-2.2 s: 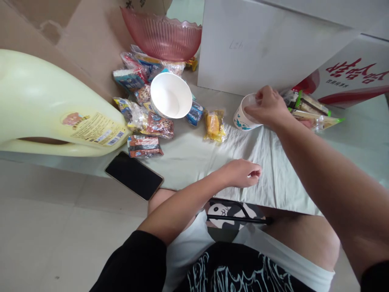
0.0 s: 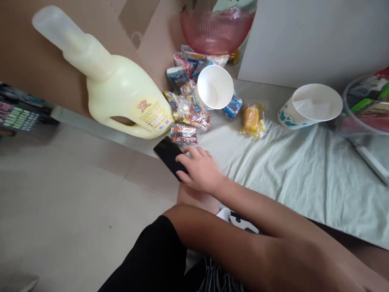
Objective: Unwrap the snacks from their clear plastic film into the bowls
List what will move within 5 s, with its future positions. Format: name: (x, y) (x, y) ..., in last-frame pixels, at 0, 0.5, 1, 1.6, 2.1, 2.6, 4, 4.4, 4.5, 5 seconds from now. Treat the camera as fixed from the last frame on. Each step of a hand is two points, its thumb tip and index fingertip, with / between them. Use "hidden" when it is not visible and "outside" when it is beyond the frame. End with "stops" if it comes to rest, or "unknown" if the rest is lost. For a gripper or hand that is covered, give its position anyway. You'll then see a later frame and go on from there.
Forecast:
black smartphone: (171, 157) (191, 155) (204, 146) stops
clear plastic bowl of snacks: (368, 105) (368, 105) (368, 105) outside outside outside hidden hidden hidden hidden
right hand: (179, 173)/(179, 160) (203, 165)/(193, 155) (344, 144)/(351, 130) outside outside outside unknown

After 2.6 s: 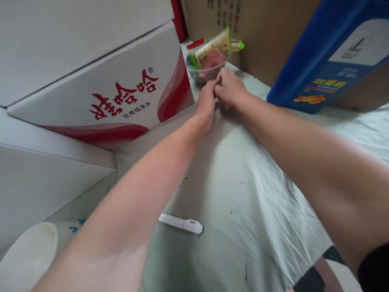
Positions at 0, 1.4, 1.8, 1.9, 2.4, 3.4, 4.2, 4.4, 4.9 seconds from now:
pink ribbed plastic bowl: outside outside outside outside outside hidden (189, 181) stops
white utility knife: (179, 222) (179, 222) (179, 222) (179, 222) (179, 222) (179, 222) (179, 222) (173, 212) outside
left hand: (214, 82)/(221, 87) (171, 231)/(172, 210) (176, 233)/(179, 208) (175, 238)/(179, 212) outside outside outside outside outside

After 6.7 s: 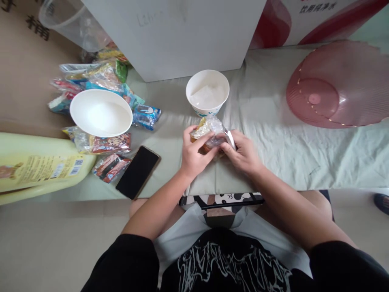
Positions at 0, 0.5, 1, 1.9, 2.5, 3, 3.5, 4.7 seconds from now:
pink ribbed plastic bowl: (337, 85) (337, 85) (337, 85) (372, 70) (308, 73) (292, 73) stops
yellow snack packet: (207, 135) (208, 133) (210, 134) (202, 133) (205, 136) (206, 137) (213, 138) (230, 144)
white utility knife: (231, 140) (230, 153) (222, 144) (319, 105) (272, 114) (239, 126) (251, 127) (251, 127)
clear plastic film: (210, 131) (211, 130) (214, 131) (204, 131) (207, 133) (208, 135) (215, 132) (227, 134)
left hand: (219, 146)/(212, 134) (211, 140)/(207, 140) (211, 142)/(212, 144) (201, 134)/(195, 137) (203, 137)/(198, 138) (206, 137)/(200, 140) (209, 140)/(187, 121) (209, 138)/(210, 138)
right hand: (219, 143)/(220, 145) (220, 149)/(218, 152) (219, 143)/(222, 160) (306, 111)/(301, 115) (268, 115)/(264, 114) (241, 132)/(240, 125) (238, 150)/(227, 150) (254, 131)/(245, 129)

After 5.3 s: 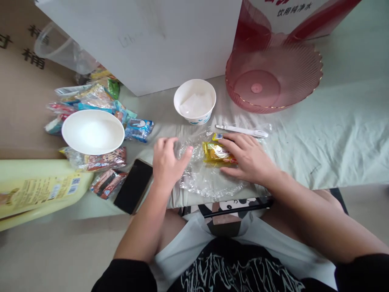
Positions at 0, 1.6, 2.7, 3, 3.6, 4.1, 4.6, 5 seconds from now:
yellow snack packet: (219, 154) (260, 97) stops
clear plastic film: (207, 170) (218, 152) (213, 153) (219, 160) (223, 148) (224, 149) (225, 150) (221, 153)
small dark snack packet with yellow end: (218, 137) (268, 80) stops
left hand: (189, 148)/(180, 147) (172, 142)/(170, 148) (168, 153)/(171, 158) (205, 191)/(202, 188) (181, 145)/(179, 153) (188, 161)/(183, 150) (190, 155)/(185, 149) (194, 153)/(196, 141)

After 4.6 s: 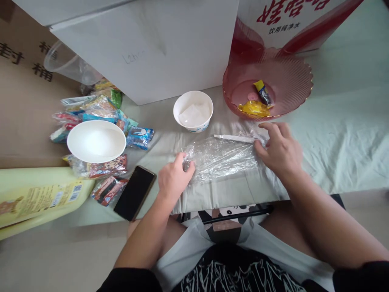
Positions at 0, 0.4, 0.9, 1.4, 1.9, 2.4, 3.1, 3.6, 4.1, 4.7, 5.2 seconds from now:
clear plastic film: (224, 157) (220, 160) (218, 162) (211, 185) (213, 180) (210, 165) (224, 154) (212, 162) (214, 174) (213, 167) (212, 165)
left hand: (190, 162)/(186, 157) (194, 160)/(195, 149) (198, 161)/(197, 148) (193, 205)/(196, 191) (168, 151)/(192, 146) (210, 183)/(214, 163) (211, 178)/(214, 182) (193, 177)/(206, 169) (200, 177)/(202, 161) (193, 161)/(191, 151) (204, 160)/(204, 160)
right hand: (257, 141)/(258, 127) (243, 149)/(239, 136) (237, 151)/(234, 140) (226, 187)/(220, 166) (223, 186)/(229, 188) (220, 168)/(226, 171) (232, 157)/(248, 129) (228, 172)/(222, 173) (231, 161)/(230, 161) (228, 160)/(234, 159) (224, 163)/(226, 165)

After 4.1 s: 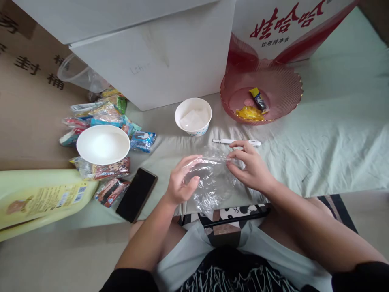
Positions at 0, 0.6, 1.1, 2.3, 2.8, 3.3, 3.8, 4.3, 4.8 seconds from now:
clear plastic film: (213, 174) (212, 168) (211, 167) (215, 161) (213, 165) (215, 171) (248, 145) hidden hidden
left hand: (199, 177)/(201, 162) (193, 162)/(191, 153) (203, 161)/(204, 161) (194, 162)/(187, 153) (215, 179)/(212, 160) (212, 171)/(207, 184) (203, 175)/(205, 170) (196, 181)/(197, 183) (203, 181)/(200, 187)
right hand: (228, 163)/(228, 162) (225, 161)/(231, 161) (221, 164)/(224, 166) (225, 166)/(231, 167) (217, 184)/(222, 184) (221, 170)/(221, 153) (237, 157)/(246, 160) (192, 127)/(195, 128) (145, 148)/(146, 137)

